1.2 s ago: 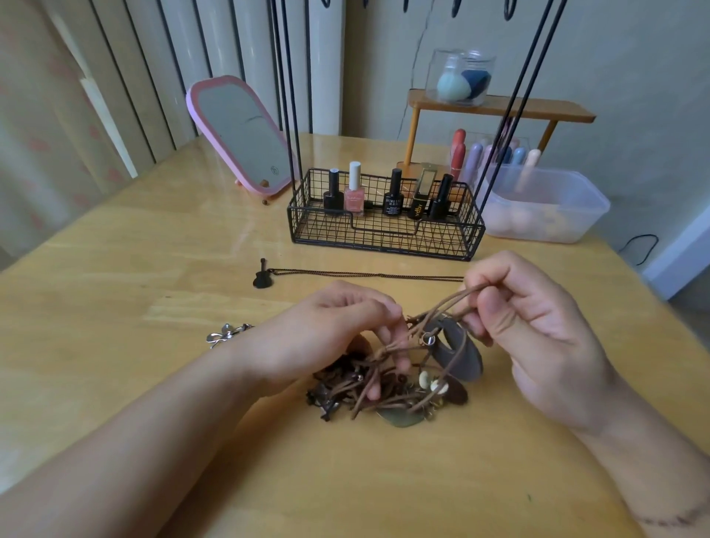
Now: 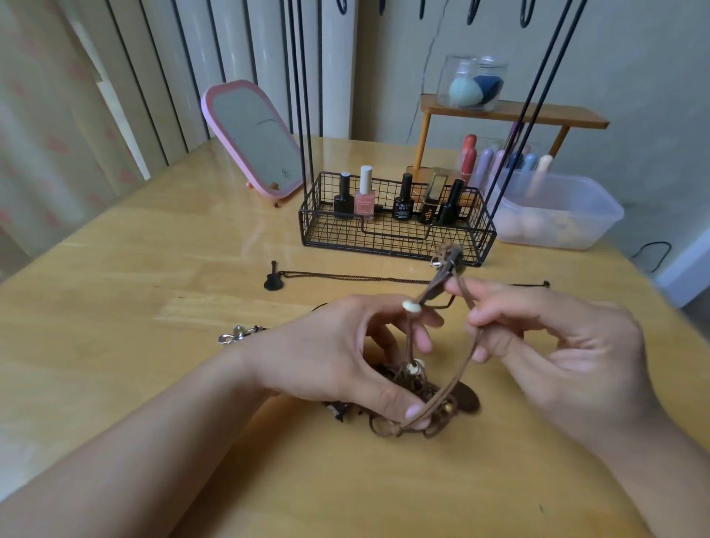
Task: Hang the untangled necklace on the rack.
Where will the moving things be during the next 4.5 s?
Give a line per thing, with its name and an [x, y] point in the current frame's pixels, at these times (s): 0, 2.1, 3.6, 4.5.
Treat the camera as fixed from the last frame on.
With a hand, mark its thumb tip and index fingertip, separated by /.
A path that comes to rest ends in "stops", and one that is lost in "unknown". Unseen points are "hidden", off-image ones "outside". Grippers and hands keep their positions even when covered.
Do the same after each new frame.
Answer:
tangled bunch of cord necklaces with pendants: [410, 386] [353, 396] [331, 340] [341, 354]
left hand: [421, 418]/[439, 342] [281, 316]/[263, 314] [271, 240]/[275, 237] [372, 329]/[374, 336]
right hand: [478, 318]/[479, 326] [412, 385]/[403, 381] [445, 354]/[447, 329] [410, 450]/[432, 410]

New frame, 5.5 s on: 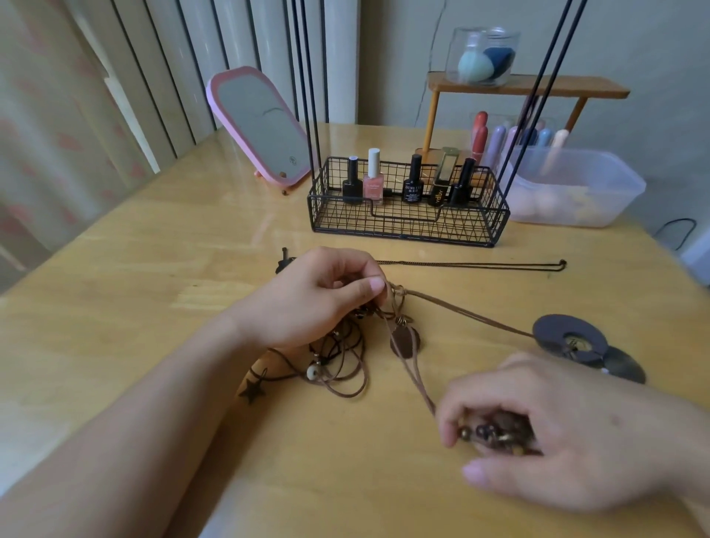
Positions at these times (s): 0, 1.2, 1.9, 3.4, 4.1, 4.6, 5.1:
tangled bunch of cord necklaces with pendants: [357, 327] [373, 322] [380, 332] [364, 319] [384, 342] [377, 353] [368, 333]
left hand: [384, 280]/[384, 301] [391, 267]/[389, 293] [410, 276]/[401, 307] [331, 195]/[348, 219] [381, 294]/[449, 296] [429, 311]/[427, 299] [387, 251]/[391, 263]
right hand: [457, 480]/[433, 428] [444, 303]/[434, 328] [440, 311]/[438, 326] [476, 308]/[468, 340] [443, 327]/[423, 348] [456, 298]/[418, 339] [454, 309]/[473, 352]

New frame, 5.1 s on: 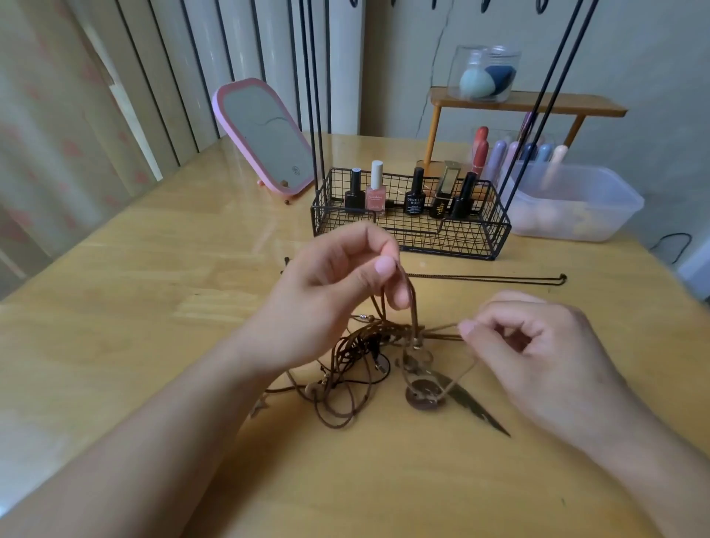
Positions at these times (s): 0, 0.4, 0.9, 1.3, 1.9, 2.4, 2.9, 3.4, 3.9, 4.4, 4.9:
tangled bunch of cord necklaces with pendants: [372, 346] [373, 348] [367, 352] [382, 353] [390, 354] [391, 341] [384, 321] [375, 338] [378, 342] [393, 337] [399, 333]
left hand: [393, 266]/[396, 277] [392, 253]/[400, 263] [405, 273]/[407, 278] [366, 311]/[392, 303] [399, 330]/[396, 337] [396, 304]/[399, 315] [364, 268]/[376, 294] [403, 319]/[354, 303] [394, 335]/[356, 304] [384, 359]/[366, 307] [386, 334]/[378, 307]
right hand: [458, 324]/[477, 367] [464, 363]/[437, 320] [516, 301]/[484, 326] [525, 250]/[518, 273] [424, 337]/[435, 339] [420, 347]/[431, 347] [466, 327]/[486, 350] [440, 343]/[452, 358] [407, 367]/[428, 356] [488, 321]/[489, 331] [464, 341]/[462, 347]

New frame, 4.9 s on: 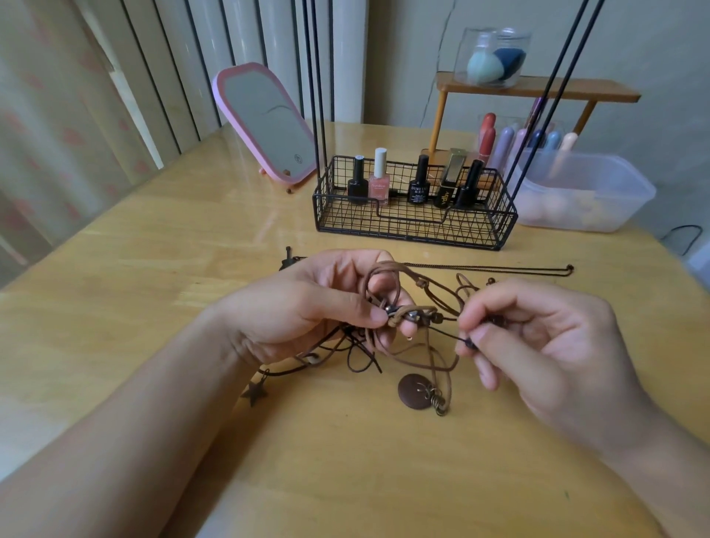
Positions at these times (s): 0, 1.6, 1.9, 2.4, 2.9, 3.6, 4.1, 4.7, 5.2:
tangled bunch of cord necklaces with pendants: [402, 322] [400, 336] [400, 341] [407, 339] [407, 339] [411, 337] [417, 340] [422, 330] [422, 343]
left hand: [388, 323]/[380, 295] [384, 372]/[447, 320] [384, 374]/[447, 322] [405, 335]/[443, 289] [406, 332]/[442, 275] [410, 340]/[451, 270] [430, 349]/[456, 285] [410, 346]/[446, 293] [424, 366]/[460, 306]
right hand: [468, 331]/[466, 337] [444, 328]/[439, 304] [433, 351]/[439, 340] [446, 322]/[445, 343] [426, 372]/[425, 377] [432, 354]/[440, 345] [430, 352]/[432, 354] [459, 323]/[453, 319] [457, 330]/[445, 311]

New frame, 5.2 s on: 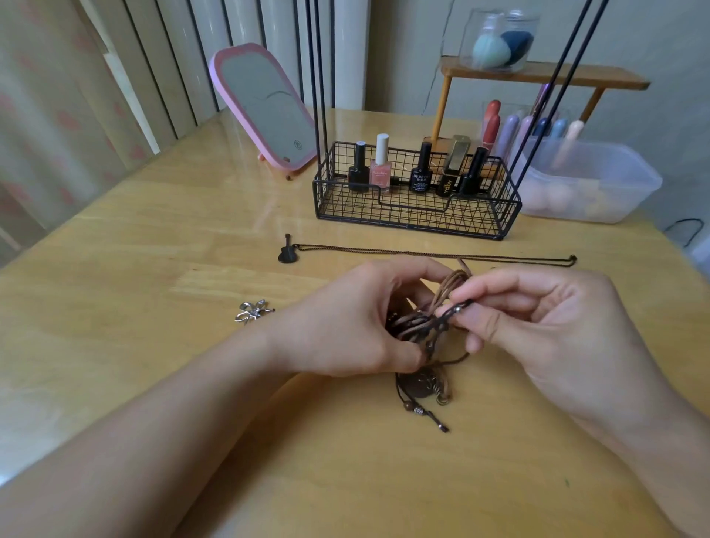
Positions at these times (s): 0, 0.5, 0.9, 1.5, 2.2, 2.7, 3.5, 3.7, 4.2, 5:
tangled bunch of cord necklaces with pendants: [424, 331] [431, 321] [427, 328] [411, 316] [391, 315] [407, 338] [417, 344] [420, 347] [419, 332] [413, 342]
left hand: [425, 355]/[462, 294] [418, 325]/[451, 284] [413, 272]/[417, 304] [359, 215]/[336, 242] [295, 203]/[277, 213] [390, 335]/[408, 324] [432, 291]/[433, 300] [441, 285]/[438, 294] [432, 338]/[433, 338] [438, 301]/[432, 310]
right hand: [461, 317]/[448, 298] [512, 307]/[516, 296] [529, 366]/[538, 376] [459, 357]/[515, 385] [460, 371]/[492, 382] [459, 335]/[467, 347] [429, 341]/[443, 294] [443, 312]/[433, 317] [533, 257]/[525, 265] [547, 278]/[536, 281]

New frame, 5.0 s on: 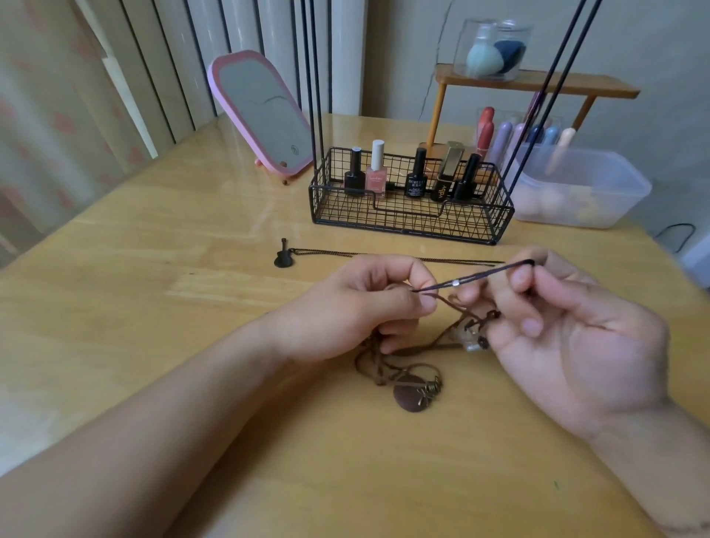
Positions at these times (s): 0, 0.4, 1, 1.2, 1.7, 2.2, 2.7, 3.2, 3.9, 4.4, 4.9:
tangled bunch of cord necklaces with pendants: [405, 346] [404, 335] [413, 337] [412, 337] [416, 333] [423, 325] [408, 325] [415, 331] [423, 346] stops
left hand: [430, 306]/[424, 315] [414, 269]/[415, 269] [440, 327]/[468, 291] [445, 331]/[471, 285] [441, 337]/[454, 308] [425, 299]/[424, 316] [417, 295]/[421, 339] [420, 306]/[438, 333] [434, 330]/[450, 341] [425, 330]/[432, 291] [443, 310]/[433, 325]
right hand: [535, 284]/[525, 286] [502, 265]/[495, 279] [490, 285]/[473, 302] [497, 275]/[477, 295] [553, 259]/[547, 302] [563, 321]/[594, 349] [506, 272]/[523, 313] [455, 319]/[451, 331] [450, 339]/[442, 304] [453, 322]/[448, 320] [460, 308]/[452, 309]

